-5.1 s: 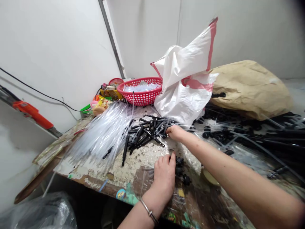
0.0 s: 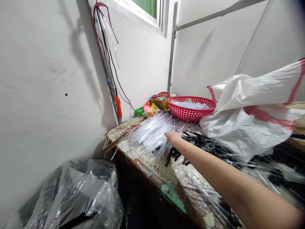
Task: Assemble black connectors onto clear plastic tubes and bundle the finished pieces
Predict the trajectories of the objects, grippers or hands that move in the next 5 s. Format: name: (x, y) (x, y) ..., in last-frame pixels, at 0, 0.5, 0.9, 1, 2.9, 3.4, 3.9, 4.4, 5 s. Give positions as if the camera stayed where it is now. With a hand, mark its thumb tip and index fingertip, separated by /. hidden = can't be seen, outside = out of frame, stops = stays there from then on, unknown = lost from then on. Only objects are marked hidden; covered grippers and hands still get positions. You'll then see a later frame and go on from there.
long clear plastic tube: hidden (217, 48) outside outside outside hidden hidden hidden hidden
black connector with short clear tube: hidden hidden hidden hidden (220, 172) (181, 161) outside outside outside
right hand: (164, 139)/(165, 136) (214, 56)/(202, 56) outside outside outside unknown

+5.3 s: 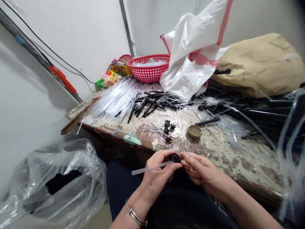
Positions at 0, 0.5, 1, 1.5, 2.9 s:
long clear plastic tube: (212, 197) (198, 146) (206, 129) (204, 128) (172, 168)
black connector with short clear tube: (173, 159) (164, 157) (163, 156) (162, 155) (156, 165)
left hand: (180, 166)/(176, 153) (171, 160)/(169, 152) (169, 161)/(168, 152) (169, 159)/(166, 151) (159, 170)/(158, 157)
right hand: (183, 155)/(181, 163) (200, 152)/(193, 147) (205, 128)/(202, 129) (205, 126)/(202, 129) (169, 167)/(167, 174)

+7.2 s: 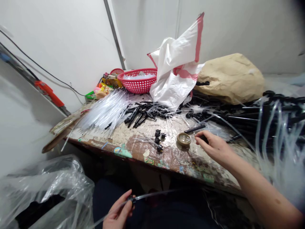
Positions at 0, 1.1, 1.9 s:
long clear plastic tube: (169, 191) (157, 175) (159, 174)
black connector with short clear tube: (131, 201) (139, 180) (144, 183)
black plastic rod: (203, 138) (163, 175) (165, 182)
left hand: (131, 200)/(129, 191) (136, 177)/(141, 171) (143, 182)/(145, 173)
right hand: (197, 138)/(196, 139) (160, 178)/(159, 177) (155, 184)/(158, 184)

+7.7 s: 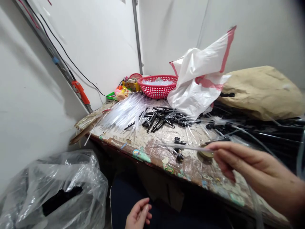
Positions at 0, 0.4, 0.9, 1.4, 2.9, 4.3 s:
long clear plastic tube: (210, 150) (227, 208) (220, 205) outside (224, 148) (189, 196)
black connector with short clear tube: (180, 158) (180, 158) (183, 158) (179, 181) (175, 184) (175, 194)
right hand: (217, 155)/(203, 150) (185, 161)/(184, 154) (182, 162)/(180, 159) (196, 180)/(187, 165) (227, 151)/(223, 151) (190, 195)/(184, 203)

